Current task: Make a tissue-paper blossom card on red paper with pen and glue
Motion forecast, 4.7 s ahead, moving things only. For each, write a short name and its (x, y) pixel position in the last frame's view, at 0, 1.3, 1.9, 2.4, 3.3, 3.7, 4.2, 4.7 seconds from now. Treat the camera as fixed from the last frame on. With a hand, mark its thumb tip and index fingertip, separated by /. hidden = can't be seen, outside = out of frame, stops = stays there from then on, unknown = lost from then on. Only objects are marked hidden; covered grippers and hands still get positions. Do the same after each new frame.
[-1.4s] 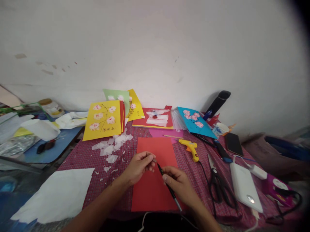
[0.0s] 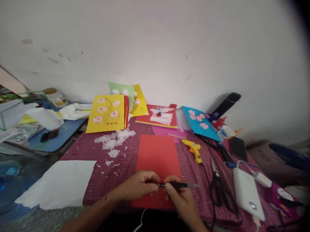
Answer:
black pen: (178, 185) (171, 154) (172, 152) (172, 149) stops
left hand: (158, 189)/(160, 188) (140, 147)/(142, 147) stops
right hand: (166, 185)/(165, 185) (166, 152)/(163, 150) (167, 149)/(165, 148) (167, 147)/(165, 146) (167, 146)/(166, 145) (167, 146)/(166, 145) (168, 146)/(166, 145) (166, 147)/(164, 146)

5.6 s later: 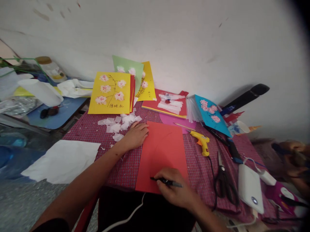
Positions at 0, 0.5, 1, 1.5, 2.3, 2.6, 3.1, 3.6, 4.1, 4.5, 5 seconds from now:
black pen: (166, 182) (183, 167) (180, 144) (180, 142) (178, 141) (179, 141) (179, 142) (189, 142) (182, 140) (178, 141) (178, 141)
right hand: (159, 181)/(154, 182) (173, 163)/(169, 160) (175, 142)/(171, 139) (175, 141)/(172, 138) (174, 140)/(171, 137) (174, 140)/(171, 138) (174, 140)/(171, 137) (184, 139)/(181, 136) (177, 139)/(174, 137) (174, 140)/(171, 138) (174, 140)/(170, 137)

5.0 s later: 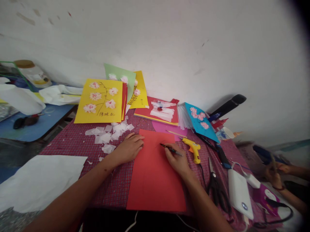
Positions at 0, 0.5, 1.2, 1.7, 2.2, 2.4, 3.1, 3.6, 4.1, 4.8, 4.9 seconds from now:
black pen: (171, 150) (171, 150) (171, 149) (172, 149) (174, 149) (176, 150) (181, 151) (167, 163) stops
right hand: (167, 149)/(163, 146) (167, 149)/(164, 146) (167, 148)/(164, 146) (168, 148)/(164, 145) (169, 148)/(167, 146) (172, 149)/(169, 148) (176, 149)/(174, 150) (163, 163)/(158, 159) stops

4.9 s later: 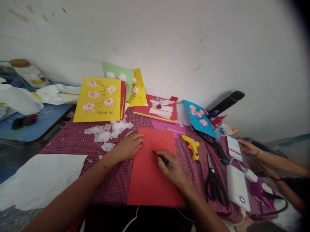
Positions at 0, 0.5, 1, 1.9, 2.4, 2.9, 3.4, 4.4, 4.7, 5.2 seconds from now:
black pen: (164, 160) (175, 164) (167, 180) (160, 183) (160, 183) (159, 181) (158, 178) (169, 181) (173, 185) (178, 189)
right hand: (161, 159)/(156, 155) (170, 163)/(166, 161) (162, 177)/(157, 172) (156, 182)/(150, 175) (156, 182)/(150, 174) (155, 179)/(150, 172) (155, 177)/(149, 170) (163, 179)/(159, 174) (167, 182)/(163, 177) (172, 185)/(168, 181)

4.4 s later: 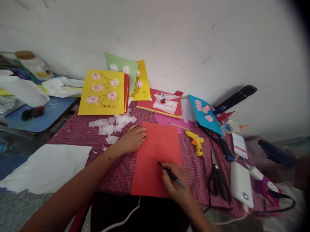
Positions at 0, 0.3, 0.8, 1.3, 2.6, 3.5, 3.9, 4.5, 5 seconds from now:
black pen: (171, 175) (176, 179) (180, 183) (190, 184) (169, 136) (164, 137) (167, 137) (163, 138) (172, 135)
right hand: (166, 172)/(162, 168) (170, 176)/(166, 171) (174, 179)/(170, 174) (182, 177)/(179, 170) (166, 136)/(163, 133) (162, 138)/(158, 134) (165, 136)/(162, 134) (162, 139)/(158, 135) (170, 136)/(166, 132)

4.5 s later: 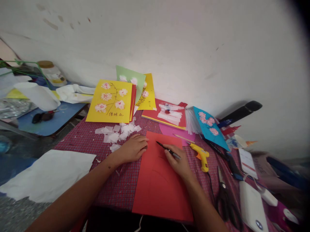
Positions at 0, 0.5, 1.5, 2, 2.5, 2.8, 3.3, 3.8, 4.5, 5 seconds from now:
black pen: (168, 150) (177, 148) (171, 149) (171, 147) (168, 149) (173, 149) (188, 146) (176, 150) (177, 154) (166, 156)
right hand: (167, 151)/(163, 147) (175, 148)/(171, 144) (169, 149)/(165, 147) (168, 147)/(165, 144) (167, 150)/(163, 147) (170, 149)/(167, 146) (183, 146)/(180, 143) (173, 150)/(170, 147) (174, 153)/(171, 149) (164, 157)/(160, 153)

